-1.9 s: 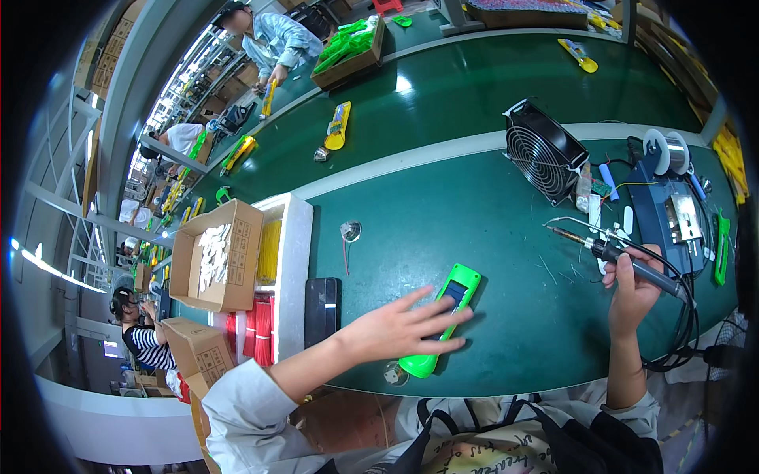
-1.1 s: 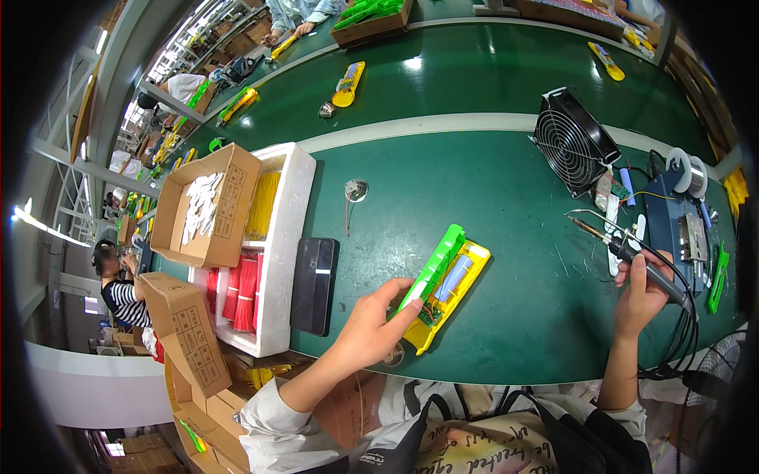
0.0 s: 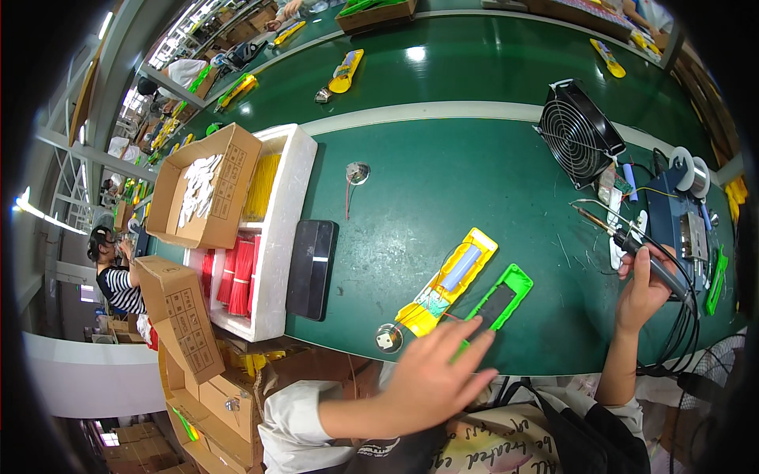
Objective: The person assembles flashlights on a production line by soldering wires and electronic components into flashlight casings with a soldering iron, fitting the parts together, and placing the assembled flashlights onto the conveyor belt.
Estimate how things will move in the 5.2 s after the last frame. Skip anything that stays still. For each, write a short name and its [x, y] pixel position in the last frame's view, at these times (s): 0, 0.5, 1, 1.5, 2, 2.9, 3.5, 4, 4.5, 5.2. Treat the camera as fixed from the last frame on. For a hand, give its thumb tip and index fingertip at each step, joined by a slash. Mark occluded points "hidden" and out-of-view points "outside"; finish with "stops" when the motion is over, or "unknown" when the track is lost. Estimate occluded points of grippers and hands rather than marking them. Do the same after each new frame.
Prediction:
soldering iron: [632, 248] [637, 245] [643, 248] [645, 246] [640, 247] [625, 251] [622, 257] [567, 318] [543, 324] [540, 323]
green flashlight cover with solar panel: [491, 308] [541, 300] [541, 300] [541, 300] [526, 284] [457, 278] stops
yellow flashlight casing with battery and reflector: [447, 283] [450, 286] [491, 296] [506, 298] [491, 306] [445, 312] [438, 312] stops
left hand: [483, 369]/[490, 332] [420, 307]/[425, 296] [485, 340]/[486, 328] [478, 293]/[523, 251] [476, 319]/[497, 281] [440, 330]/[445, 322] [436, 334]/[438, 326] [440, 335]/[441, 329] [442, 336]/[443, 327] unknown
right hand: [641, 249]/[647, 245] [646, 248]/[651, 244] [650, 247]/[654, 244] [652, 246]/[658, 245] [647, 248]/[653, 245] [632, 245]/[639, 246] [634, 250]/[638, 249] [565, 327]/[585, 304] [539, 331]/[559, 309] [540, 329]/[559, 309]

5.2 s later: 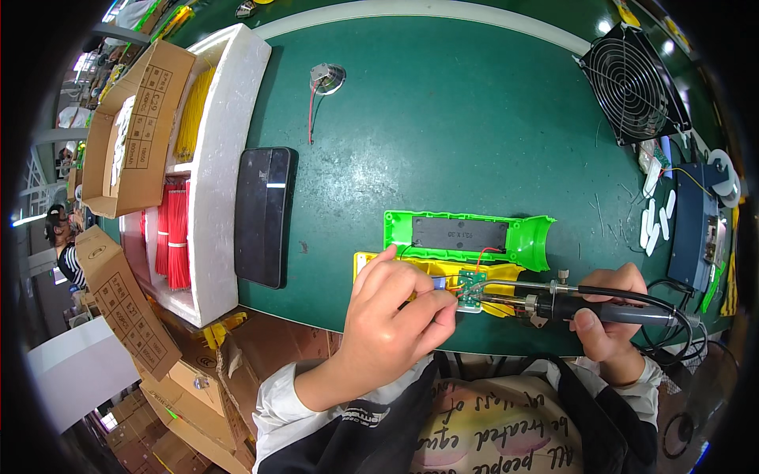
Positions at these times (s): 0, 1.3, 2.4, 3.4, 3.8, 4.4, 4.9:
soldering iron: [569, 308] [650, 260] [650, 238] [643, 222] [643, 220] [643, 216] [660, 226]
green flashlight cover with solar panel: [467, 237] [467, 237] [467, 237] [467, 226] [470, 230] [451, 279] outside
yellow flashlight casing with battery and reflector: [444, 283] [444, 283] [444, 283] [444, 283] [444, 283] [455, 306] outside
right hand: [570, 318]/[593, 294] [666, 267]/[671, 250] [667, 236]/[667, 227] [657, 222]/[660, 212] unknown

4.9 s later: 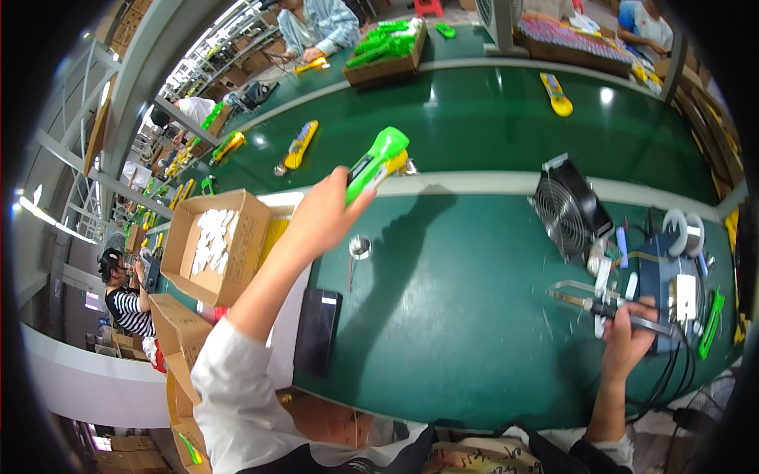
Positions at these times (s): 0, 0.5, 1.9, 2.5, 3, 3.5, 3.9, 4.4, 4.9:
soldering iron: [610, 310] [613, 310] hidden [613, 262] [602, 294] [599, 295] [599, 292] [598, 292] [591, 296]
green flashlight cover with solar panel: [370, 167] [374, 122] hidden [342, 147] stops
yellow flashlight casing with battery and reflector: [382, 174] hidden hidden hidden [342, 165] stops
green flashlight cover with solar panel: [189, 447] [189, 447] [194, 447] [228, 391] [480, 374] [471, 345] [467, 340] [476, 348] [489, 350]
yellow flashlight casing with battery and reflector: hidden hidden [200, 448] [235, 405] [490, 365] [469, 379] stops
left hand: [372, 194]/[346, 184] [384, 139]/[359, 142] [207, 457]/[196, 456] [245, 415]/[223, 399] [460, 388]/[462, 359] [450, 346]/[457, 332] [437, 344]/[446, 326] [437, 342]/[451, 331] [421, 374]/[432, 362]

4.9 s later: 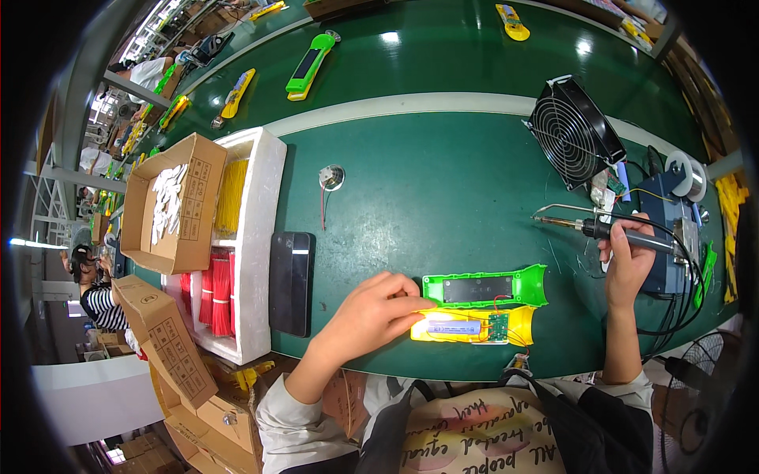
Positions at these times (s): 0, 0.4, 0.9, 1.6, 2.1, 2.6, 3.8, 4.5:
soldering iron: [602, 230] [599, 235] [593, 238] [594, 243] [562, 297] [546, 306] stops
left hand: [419, 320]/[430, 305] [435, 320]/[445, 307] [432, 320]/[436, 310] [459, 306]/[457, 300] [451, 316]/[453, 309] [448, 318]/[448, 313] unknown
right hand: [616, 224]/[618, 222] [607, 227]/[615, 224] [599, 232]/[608, 229] [604, 237]/[612, 233] [566, 297]/[579, 281] [540, 312]/[557, 293] stops

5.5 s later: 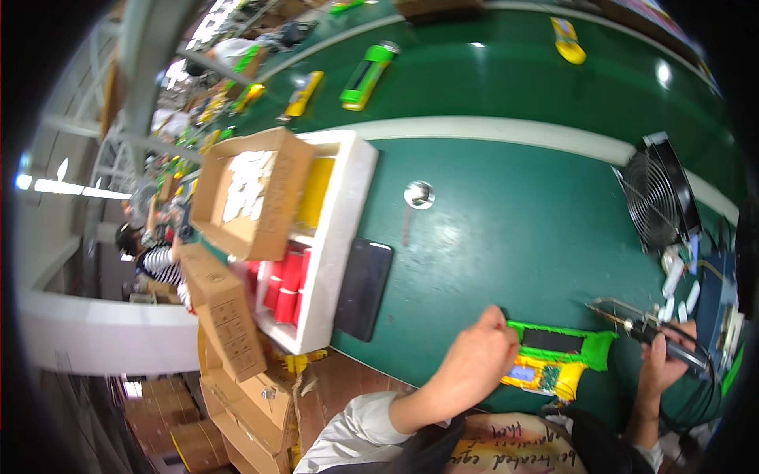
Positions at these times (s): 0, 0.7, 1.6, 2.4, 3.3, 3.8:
soldering iron: [650, 335] [654, 327] [642, 327] [642, 321] [646, 319] [648, 317]
left hand: [510, 347]/[509, 344] [513, 342]/[512, 339] [505, 344]/[500, 338] [511, 389]/[522, 383] [515, 383]/[527, 377] [512, 381]/[523, 373]
right hand: [658, 335]/[667, 328] [658, 324]/[666, 318] [648, 329]/[659, 324] [650, 319]/[660, 314] [656, 315]/[664, 309] [657, 315]/[666, 309]

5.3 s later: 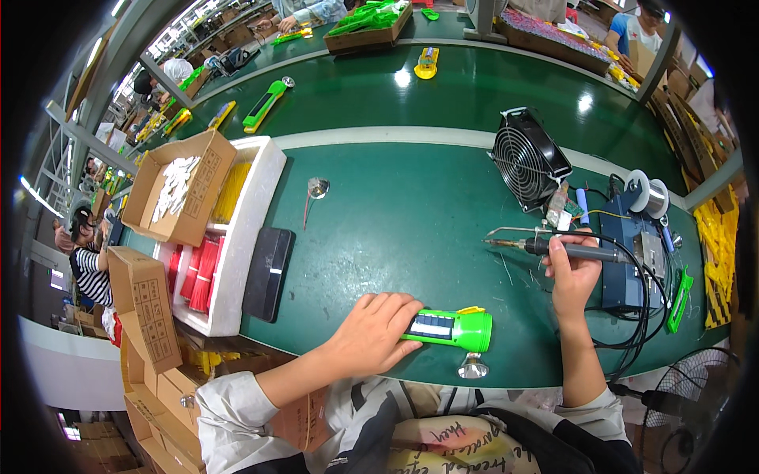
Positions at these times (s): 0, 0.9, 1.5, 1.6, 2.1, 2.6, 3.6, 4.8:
soldering iron: [546, 246] [554, 277] [556, 263] [555, 256] [575, 254] [565, 253] [551, 256] [556, 255]
green flashlight cover with solar panel: [441, 327] [342, 81] [342, 88] stops
yellow flashlight casing with battery and reflector: [457, 313] [347, 86] [328, 88] stops
yellow flashlight casing with battery and circuit board: [427, 63] [427, 63] [424, 68] [417, 85] [401, 252] [399, 272] stops
silver LED reflector with wires: [318, 187] [318, 187] [318, 187] [318, 187] [318, 187] [318, 187] [337, 324] [352, 324]
left hand: [416, 344]/[418, 305] [343, 101]/[323, 98] [428, 88]/[422, 90] [420, 106]/[414, 107] [396, 305]/[388, 290] [307, 213]/[302, 206] [334, 321]/[330, 317] [370, 308]/[368, 306]
right hand: [551, 241]/[559, 239] [554, 281]/[567, 277] [573, 264]/[577, 265] [569, 255]/[571, 258] [576, 247]/[580, 250] [571, 249]/[575, 248] [555, 251]/[565, 248] [563, 248]/[574, 246]

